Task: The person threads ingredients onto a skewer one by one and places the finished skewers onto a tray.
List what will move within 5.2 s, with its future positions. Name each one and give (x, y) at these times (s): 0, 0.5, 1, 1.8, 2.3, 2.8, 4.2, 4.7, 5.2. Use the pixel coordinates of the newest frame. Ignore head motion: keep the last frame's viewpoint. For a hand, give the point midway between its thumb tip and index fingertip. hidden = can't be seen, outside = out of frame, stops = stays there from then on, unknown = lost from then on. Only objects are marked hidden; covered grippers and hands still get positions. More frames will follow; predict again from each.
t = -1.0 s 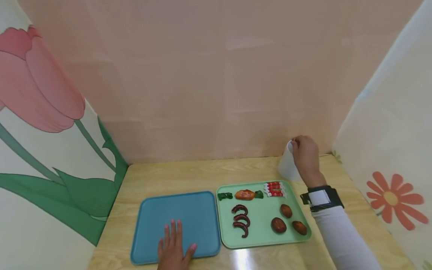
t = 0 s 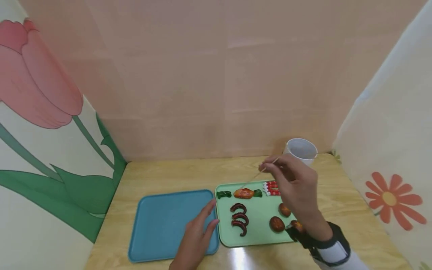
thin wooden skewer: hidden (227, 201) (202, 206) (203, 205) (216, 208) (217, 208) (213, 205) (213, 193) (220, 191)
curved dark red toy tentacle: (240, 226) (240, 226) (238, 217) (233, 203) (236, 177) (235, 177) hidden (206, 208) (213, 206)

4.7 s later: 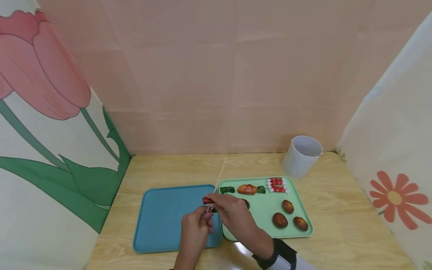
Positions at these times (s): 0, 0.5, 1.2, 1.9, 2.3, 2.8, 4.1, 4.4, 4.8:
thin wooden skewer: (216, 187) (223, 186) (211, 189) (214, 191) (215, 192) (222, 195) (225, 196) (226, 193) (227, 192)
curved dark red toy tentacle: (209, 202) (217, 200) (208, 201) (211, 204) (212, 204) (216, 207) (218, 207) (221, 204) (220, 204)
curved dark red toy tentacle: (243, 213) (243, 213) (243, 213) (240, 215) (238, 202) (245, 171) (240, 177) (229, 191) (226, 191)
right hand: (220, 201) (226, 200) (251, 203) (249, 214) (248, 199) (255, 168) (248, 174) (237, 186) (233, 189)

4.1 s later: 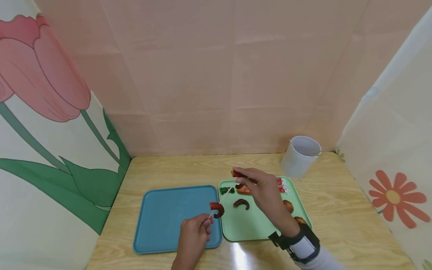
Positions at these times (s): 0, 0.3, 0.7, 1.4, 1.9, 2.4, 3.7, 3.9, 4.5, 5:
thin wooden skewer: (224, 197) (226, 193) (226, 192) (208, 186) (209, 188) (210, 188) (221, 197) (221, 197) (221, 196) (192, 200)
curved dark red toy tentacle: (218, 207) (220, 204) (219, 204) (204, 202) (205, 202) (205, 202) (214, 207) (215, 208) (216, 204) (191, 204)
curved dark red toy tentacle: (238, 177) (227, 190) (224, 191) (208, 187) (210, 188) (210, 188) (223, 196) (223, 196) (224, 191) (194, 191)
curved dark red toy tentacle: (242, 202) (242, 202) (241, 203) (239, 203) (238, 205) (237, 206) (242, 169) (240, 170) (231, 180) (198, 179)
left hand: (224, 221) (226, 220) (226, 218) (214, 216) (213, 217) (214, 217) (220, 223) (221, 223) (222, 219) (199, 220)
right hand: (247, 174) (236, 186) (232, 190) (250, 205) (249, 206) (251, 206) (253, 169) (252, 169) (241, 181) (239, 183)

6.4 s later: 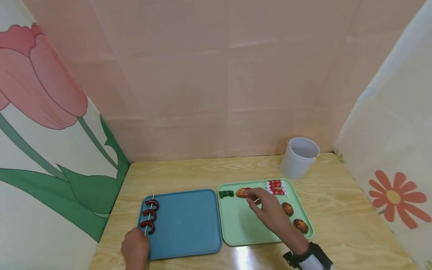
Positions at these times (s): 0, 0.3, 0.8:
right hand: (257, 196) (276, 174) unknown

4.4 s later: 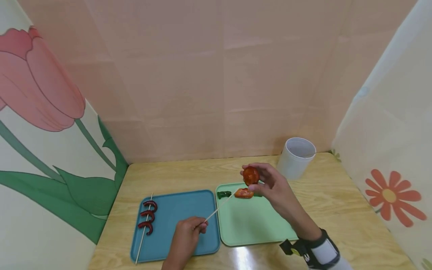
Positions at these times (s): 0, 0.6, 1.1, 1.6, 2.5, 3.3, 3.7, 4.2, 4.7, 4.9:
thin wooden skewer: (222, 205) (220, 204) (217, 203) (218, 201) (219, 200) (221, 199) (227, 192) (229, 190) (205, 191) (204, 190)
round brown toy mushroom: (250, 176) (244, 180) (243, 180) (244, 178) (245, 176) (242, 178) (225, 198) (221, 203) (201, 203) (199, 202)
left hand: (219, 223) (218, 221) (211, 220) (209, 219) (210, 219) (214, 219) (222, 216) (224, 213) (207, 213) (204, 212)
right hand: (260, 175) (254, 177) (253, 177) (253, 176) (255, 172) (251, 176) (235, 196) (229, 204) (290, 220) (301, 225)

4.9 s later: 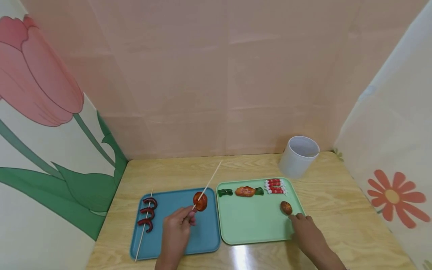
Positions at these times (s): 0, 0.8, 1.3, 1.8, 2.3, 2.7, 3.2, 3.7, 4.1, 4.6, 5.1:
thin wooden skewer: (205, 189) (205, 189) (209, 192) (229, 200) (228, 199) (228, 197) (230, 195) (222, 194) (206, 192) stops
round brown toy mushroom: (200, 201) (199, 202) (203, 204) (215, 213) (215, 212) (215, 211) (218, 206) (212, 206) (198, 206) stops
round brown toy mushroom: (298, 225) (296, 224) (271, 197) (253, 176) (251, 178) (246, 182) (229, 196) (222, 196) (206, 194) stops
round brown toy mushroom: (286, 208) (286, 208) (286, 208) (286, 208) (286, 208) (286, 208) (286, 208) (286, 208) (284, 208) (285, 208) (272, 190)
left hand: (205, 211) (205, 212) (207, 213) (218, 219) (218, 219) (218, 218) (217, 215) (212, 213) (201, 214) stops
right hand: (303, 224) (306, 227) (279, 199) (265, 171) (262, 172) (258, 176) (242, 189) (253, 193) (290, 207) (294, 211) (278, 192)

